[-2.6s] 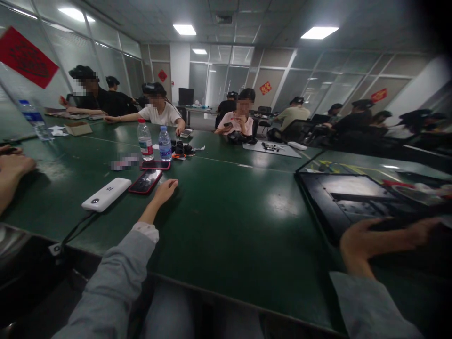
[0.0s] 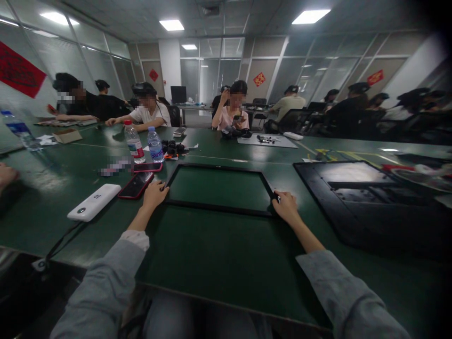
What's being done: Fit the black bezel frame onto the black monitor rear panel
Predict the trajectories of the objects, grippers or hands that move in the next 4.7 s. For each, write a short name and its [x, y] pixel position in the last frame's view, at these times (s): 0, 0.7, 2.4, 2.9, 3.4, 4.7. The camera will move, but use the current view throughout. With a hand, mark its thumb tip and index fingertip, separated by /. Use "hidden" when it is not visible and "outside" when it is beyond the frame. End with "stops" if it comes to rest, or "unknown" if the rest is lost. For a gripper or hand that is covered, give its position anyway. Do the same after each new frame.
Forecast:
black bezel frame: [219, 186] [219, 187] [218, 182] [224, 171] [232, 153] [227, 177]
black monitor rear panel: [367, 196] [367, 196] [367, 196] hidden hidden [227, 179]
left hand: [168, 187]/[167, 185] [168, 187]/[167, 184] [181, 203]/[179, 197] [181, 194]/[178, 191] [179, 188]/[176, 185] [187, 195]/[183, 186]

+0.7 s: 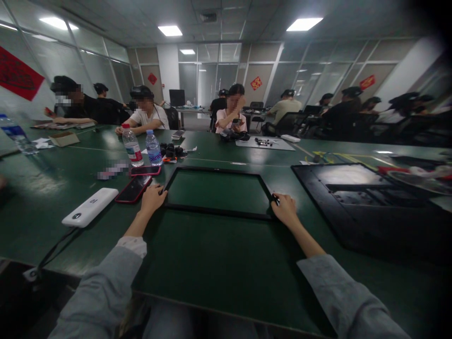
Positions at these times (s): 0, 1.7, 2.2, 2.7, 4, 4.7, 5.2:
black bezel frame: [218, 190] [217, 185] [222, 174] [231, 156] [226, 179] [217, 182] [218, 182]
black monitor rear panel: [364, 199] [364, 199] hidden hidden [226, 182] [218, 185] [218, 185]
left hand: [166, 190]/[165, 188] [179, 206]/[177, 201] [179, 198]/[176, 195] [178, 191]/[175, 189] [186, 199]/[182, 189] [165, 186]/[161, 185] [162, 184]/[162, 184]

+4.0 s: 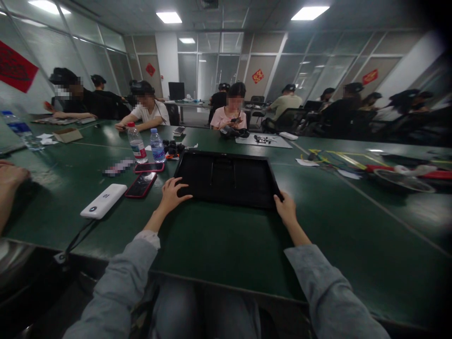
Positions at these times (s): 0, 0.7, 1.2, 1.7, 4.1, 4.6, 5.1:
black bezel frame: [226, 177] [218, 180] [219, 179] [219, 180] hidden [277, 160] [239, 172]
black monitor rear panel: [226, 179] [345, 194] stops
left hand: [189, 195]/[186, 186] [170, 183]/[166, 181] [168, 181]/[167, 180] [171, 184]/[168, 183] [167, 183]/[169, 182] [167, 178]/[164, 175] [173, 179]/[165, 171]

